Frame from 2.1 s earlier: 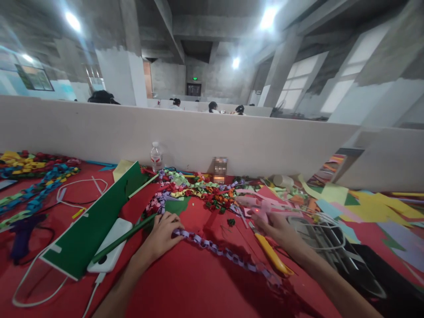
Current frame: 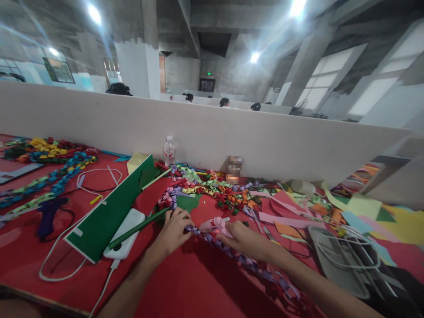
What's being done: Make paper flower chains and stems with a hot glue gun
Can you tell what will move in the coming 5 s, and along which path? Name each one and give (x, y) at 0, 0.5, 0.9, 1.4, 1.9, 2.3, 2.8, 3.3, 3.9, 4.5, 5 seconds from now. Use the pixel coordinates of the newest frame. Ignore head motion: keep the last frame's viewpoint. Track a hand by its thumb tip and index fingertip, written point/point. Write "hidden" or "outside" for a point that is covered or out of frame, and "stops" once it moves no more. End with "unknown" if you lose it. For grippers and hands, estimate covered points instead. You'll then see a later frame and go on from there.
purple paper flower chain with green stem: (196, 231) (196, 231) (197, 231) (198, 232) (200, 235) (201, 235) (202, 236) (201, 233) (199, 232) (205, 234) (205, 235)
pink hot glue gun: (217, 226) (217, 226) (217, 227) (223, 220) (293, 218) (300, 229) (297, 227) stops
small green paper flower: hidden hidden hidden hidden hidden hidden hidden hidden (217, 202) (197, 226) (196, 226)
right hand: (218, 234)/(227, 239) (218, 235)/(226, 238) (218, 234)/(226, 240) (222, 229)/(231, 236) (290, 218)/(298, 233) (296, 238)/(297, 243) (274, 233)/(272, 237) (219, 204)/(222, 203) (216, 205)/(220, 204) (204, 225)/(201, 225) (204, 225)/(200, 225)

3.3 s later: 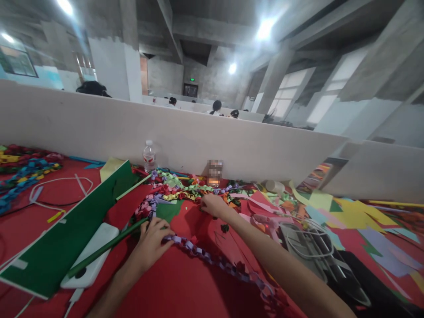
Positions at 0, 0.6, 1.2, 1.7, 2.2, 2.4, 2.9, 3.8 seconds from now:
purple paper flower chain with green stem: (182, 241) (179, 240) (185, 242) (185, 243) (184, 242) (184, 242) (168, 239) (174, 237)
small green paper flower: hidden (199, 207) (177, 235) (176, 235) (177, 236) (176, 234) (155, 238) (155, 238)
left hand: (172, 239)/(175, 237) (172, 239)/(175, 237) (169, 240)/(172, 238) (169, 240)/(172, 238) (168, 239)/(172, 239) (168, 239)/(172, 238) (150, 225)/(152, 218) (171, 248)/(170, 241)
right hand: (200, 208)/(203, 207) (198, 210)/(201, 208) (185, 232)/(181, 233) (184, 232)/(180, 233) (184, 234)/(181, 233) (183, 233)/(180, 232) (210, 226)/(206, 227) (205, 243)/(200, 240)

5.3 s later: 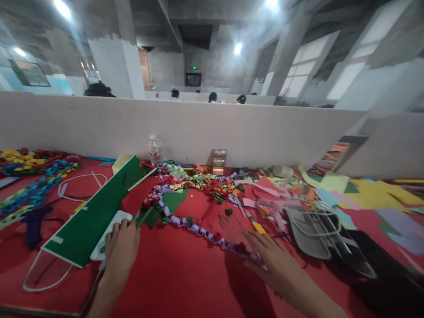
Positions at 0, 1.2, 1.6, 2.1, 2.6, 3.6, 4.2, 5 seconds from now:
purple paper flower chain with green stem: (178, 221) (170, 184) (166, 187) (179, 210) (180, 217) (187, 220) (200, 216) (200, 215)
pink hot glue gun: (274, 209) (274, 209) (274, 209) (274, 209) (274, 209) (274, 209) (278, 206) (251, 206)
left hand: (135, 226)/(133, 229) (129, 177)/(128, 176) (146, 201)/(142, 200) (172, 228)/(172, 220) (180, 218)/(168, 222) (187, 213)/(177, 216) (203, 209)/(193, 210) (201, 209)/(193, 215)
right hand: (247, 257)/(241, 234) (266, 270)/(259, 256) (256, 266)/(246, 257) (179, 216)/(180, 203) (186, 211)/(181, 205) (203, 217)/(201, 213) (269, 205)/(276, 219) (244, 212)/(253, 233)

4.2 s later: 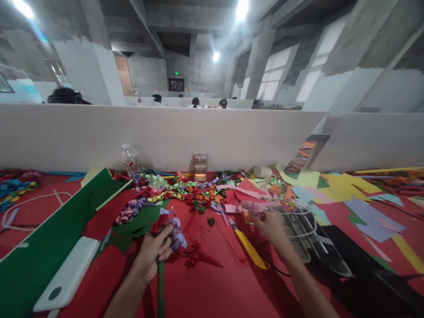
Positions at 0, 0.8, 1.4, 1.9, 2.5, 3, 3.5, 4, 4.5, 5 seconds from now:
pink hot glue gun: (258, 208) (227, 212) (208, 224) (205, 224) (206, 224) (207, 224) (215, 221) (258, 204) (255, 210) (253, 212)
left hand: (176, 225)/(169, 225) (175, 225)/(168, 232) (175, 226)/(166, 235) stops
right hand: (248, 208)/(257, 221) (221, 222)/(232, 244) (201, 237)/(191, 222) (197, 237)/(187, 220) (198, 236)/(189, 219) (199, 238)/(189, 221) (210, 231)/(207, 235) (254, 209)/(257, 212) (253, 217)/(257, 220) (221, 225)/(216, 227)

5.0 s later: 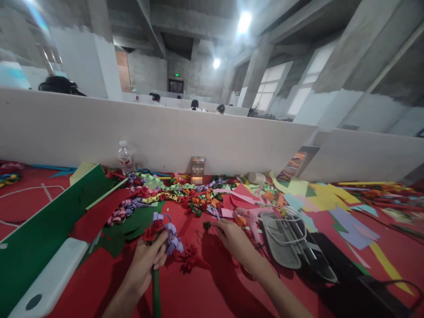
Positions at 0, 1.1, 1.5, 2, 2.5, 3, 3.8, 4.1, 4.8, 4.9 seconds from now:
small green paper flower: (207, 225) (205, 230) (205, 226) (179, 223) (172, 227) (170, 229) (167, 231) (165, 233) (162, 232) (161, 233)
right hand: (217, 228)/(212, 231) (215, 227)/(212, 230) (210, 226)/(208, 230) (189, 221)/(186, 224) (184, 225)/(182, 229) (181, 230)/(177, 233) (179, 230)/(177, 233) (177, 230)/(177, 233) stops

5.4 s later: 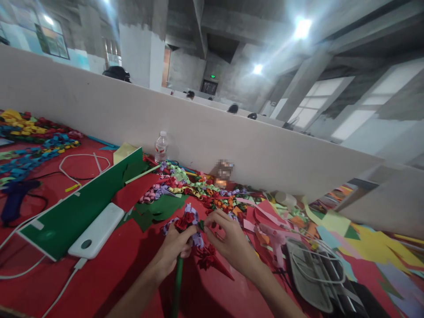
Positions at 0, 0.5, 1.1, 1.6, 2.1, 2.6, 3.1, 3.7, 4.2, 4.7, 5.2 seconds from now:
purple paper flower chain with green stem: (196, 236) (196, 233) (197, 235) (195, 235) (180, 232) (177, 231) (181, 232) (178, 234) (184, 235) (193, 238) (194, 234)
pink hot glue gun: (276, 238) (276, 238) (276, 238) (276, 238) (276, 238) (276, 238) (276, 238) (276, 238) (277, 238) (273, 237) (285, 231)
left hand: (203, 225)/(189, 230) (200, 225)/(188, 231) (200, 227)/(191, 232) (196, 233)/(191, 224) (171, 228)/(170, 212) (164, 229)/(162, 234) (167, 241)/(168, 241) (165, 254)/(168, 249) unknown
right hand: (208, 227)/(206, 231) (207, 229)/(200, 224) (207, 229)/(199, 225) (228, 235)/(220, 224) (252, 271)/(241, 261) (230, 277)/(219, 272) (211, 274)/(201, 263) (272, 254)/(271, 255) (271, 246)/(273, 246) (269, 245)/(273, 252) (285, 242)/(281, 251)

